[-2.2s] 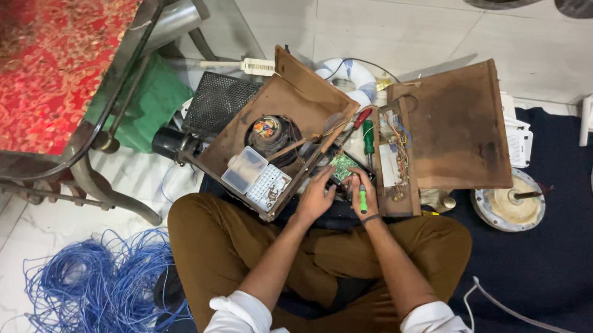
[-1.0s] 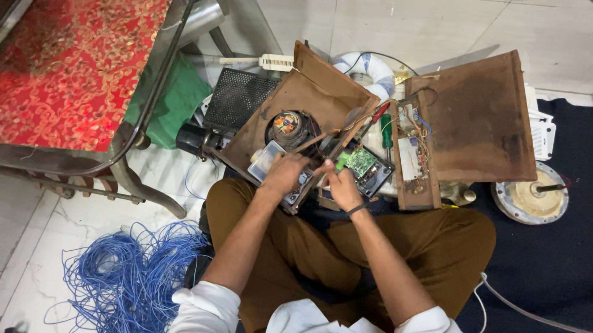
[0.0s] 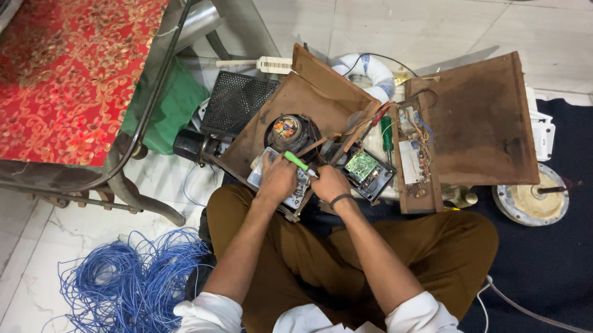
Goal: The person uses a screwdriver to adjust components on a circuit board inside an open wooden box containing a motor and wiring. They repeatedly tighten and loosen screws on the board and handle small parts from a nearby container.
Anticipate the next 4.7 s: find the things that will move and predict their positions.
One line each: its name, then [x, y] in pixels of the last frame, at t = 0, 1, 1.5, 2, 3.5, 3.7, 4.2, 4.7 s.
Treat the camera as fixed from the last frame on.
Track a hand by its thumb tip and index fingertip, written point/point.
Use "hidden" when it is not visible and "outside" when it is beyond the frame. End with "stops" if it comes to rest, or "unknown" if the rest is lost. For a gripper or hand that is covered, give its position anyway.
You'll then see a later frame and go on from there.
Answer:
light green handled screwdriver: [307, 169] [300, 162] [369, 151] [406, 162] [395, 159] [396, 159] [395, 158] [389, 163]
clear plastic screw box with hinged lid: [280, 179] [274, 176] [339, 154] [381, 161] [372, 152] stops
left hand: [291, 172]/[295, 167] [292, 171]/[301, 157] [353, 157]/[360, 142] [371, 170]/[370, 157] [361, 168]/[343, 152] [356, 168]/[339, 154] [354, 164]/[342, 150] [356, 167]/[350, 147]
right hand: [310, 178]/[318, 178] [306, 172]/[313, 172] [373, 161]/[380, 157] [410, 170]/[415, 165] [394, 164]/[400, 165] [395, 164]/[398, 167] [396, 169]/[393, 174] [388, 171]/[385, 176]

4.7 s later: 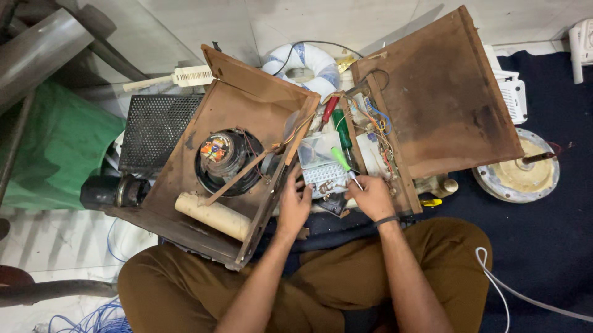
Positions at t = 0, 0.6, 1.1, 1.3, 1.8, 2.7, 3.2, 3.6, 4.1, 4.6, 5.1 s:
light green handled screwdriver: [349, 171] [352, 168] [323, 188] [319, 190] [317, 189] [319, 184] [358, 165] [344, 173] [348, 179] [293, 188] [240, 188]
clear plastic screw box with hinged lid: [322, 166] [324, 172] [327, 168] [327, 168] [329, 170] [325, 170] [327, 180] [324, 188] [317, 184] [244, 194] [236, 198]
left hand: [310, 185]/[298, 163] [309, 191]/[301, 170] [312, 191]/[302, 171] [314, 192]/[302, 171] [317, 193]/[308, 173] [312, 192]/[301, 173] [315, 197]/[307, 171] [311, 204]/[305, 177] [299, 207]/[290, 171] [236, 221]/[211, 189] [232, 224]/[195, 194]
right hand: [350, 182]/[349, 186] [348, 174]/[348, 176] [324, 193]/[325, 184] [323, 194]/[321, 186] [322, 194]/[325, 188] [322, 190]/[325, 183] [347, 171]/[347, 170] [334, 180]/[337, 170] [333, 182]/[335, 176] [280, 196]/[283, 193] [242, 200]/[247, 190]

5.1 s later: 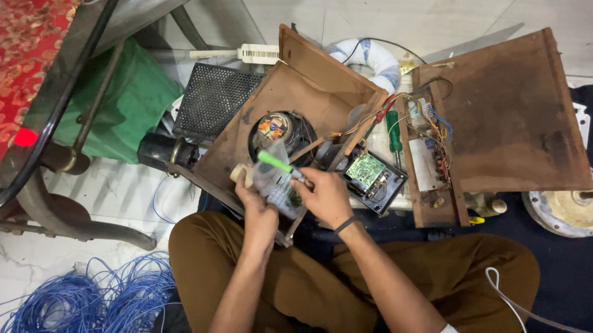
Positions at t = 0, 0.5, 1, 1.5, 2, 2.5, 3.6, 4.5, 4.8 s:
light green handled screwdriver: [292, 171] [293, 172] [291, 178] [289, 176] [290, 175] [293, 170] [396, 151] [378, 160] [380, 158]
clear plastic screw box with hinged lid: [278, 182] [283, 184] [269, 193] [270, 194] [270, 187] [265, 184] stops
left hand: [275, 205]/[245, 170] [277, 194]/[264, 178] [244, 203]/[242, 183] [261, 198]/[235, 167] [268, 187]/[251, 160] [280, 188]/[268, 163] [372, 187]/[379, 173] [367, 186]/[371, 171] [369, 183]/[372, 169]
right hand: [293, 183]/[297, 174] [291, 185]/[296, 179] [296, 186]/[299, 173] [291, 185]/[295, 176] [289, 183]/[290, 175] [292, 180]/[292, 175] [391, 164]/[391, 162] [378, 170]/[382, 161] [381, 171]/[387, 162]

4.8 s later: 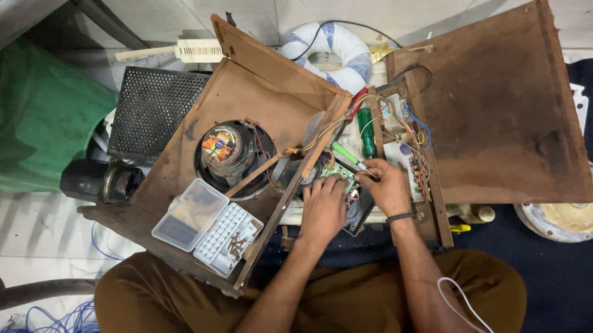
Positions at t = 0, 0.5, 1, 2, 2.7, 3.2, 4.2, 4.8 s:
light green handled screwdriver: [358, 163] [358, 162] [357, 161] [358, 163] [370, 149] [384, 143] [389, 157] [348, 171]
left hand: [343, 199]/[346, 182] [342, 201]/[347, 181] [342, 200]/[348, 181] [342, 201]/[348, 182] [341, 189]/[350, 174] [345, 188]/[349, 180] [336, 179]/[339, 177] [317, 191]/[319, 186]
right hand: [359, 179]/[365, 167] [357, 177]/[362, 164] [358, 177]/[364, 164] [359, 171]/[364, 171] [367, 159]/[367, 159] [385, 154]/[368, 158] [368, 163]/[367, 159] [334, 185]/[323, 176]

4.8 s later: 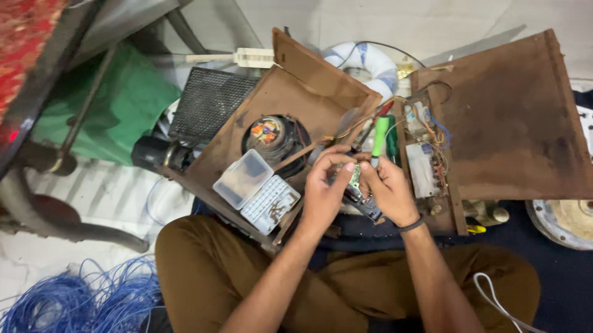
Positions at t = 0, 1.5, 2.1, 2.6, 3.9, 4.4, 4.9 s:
light green handled screwdriver: [375, 156] [238, 156] [234, 158] [242, 154] [235, 156] stops
left hand: [350, 166]/[351, 162] [244, 157]/[245, 152] [237, 159]/[238, 153] [248, 157]/[250, 152] [236, 157]/[239, 151] stops
right hand: [363, 166]/[354, 160] [295, 174]/[291, 170] [291, 189]/[295, 183] [285, 189]/[288, 184] [280, 189]/[281, 185] [285, 180]/[290, 176] [290, 177]/[291, 170]

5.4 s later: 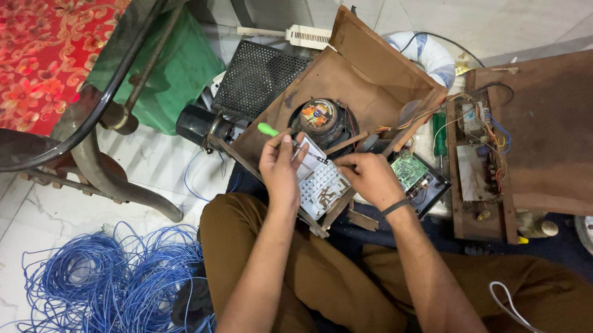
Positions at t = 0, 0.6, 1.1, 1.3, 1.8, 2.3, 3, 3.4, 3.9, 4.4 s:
light green handled screwdriver: [288, 140] [313, 145] [310, 151] [309, 148] [309, 150] [310, 152] [318, 152] [359, 144] [416, 155] [426, 154]
left hand: [285, 138]/[289, 133] [316, 151]/[321, 147] [308, 147]/[314, 144] [306, 146]/[312, 142] [305, 146]/[311, 142] [305, 147]/[315, 144] [315, 148]/[324, 146] [356, 141]/[362, 140] [413, 152]/[415, 151] [423, 151]/[423, 149]
right hand: [338, 170]/[338, 162] [337, 172]/[336, 164] [339, 172]/[338, 164] [333, 177]/[334, 170] [307, 201]/[311, 191] [309, 199]/[309, 193] [345, 174]/[343, 170] [386, 175]/[384, 170] [471, 183]/[469, 179] [478, 184]/[477, 182]

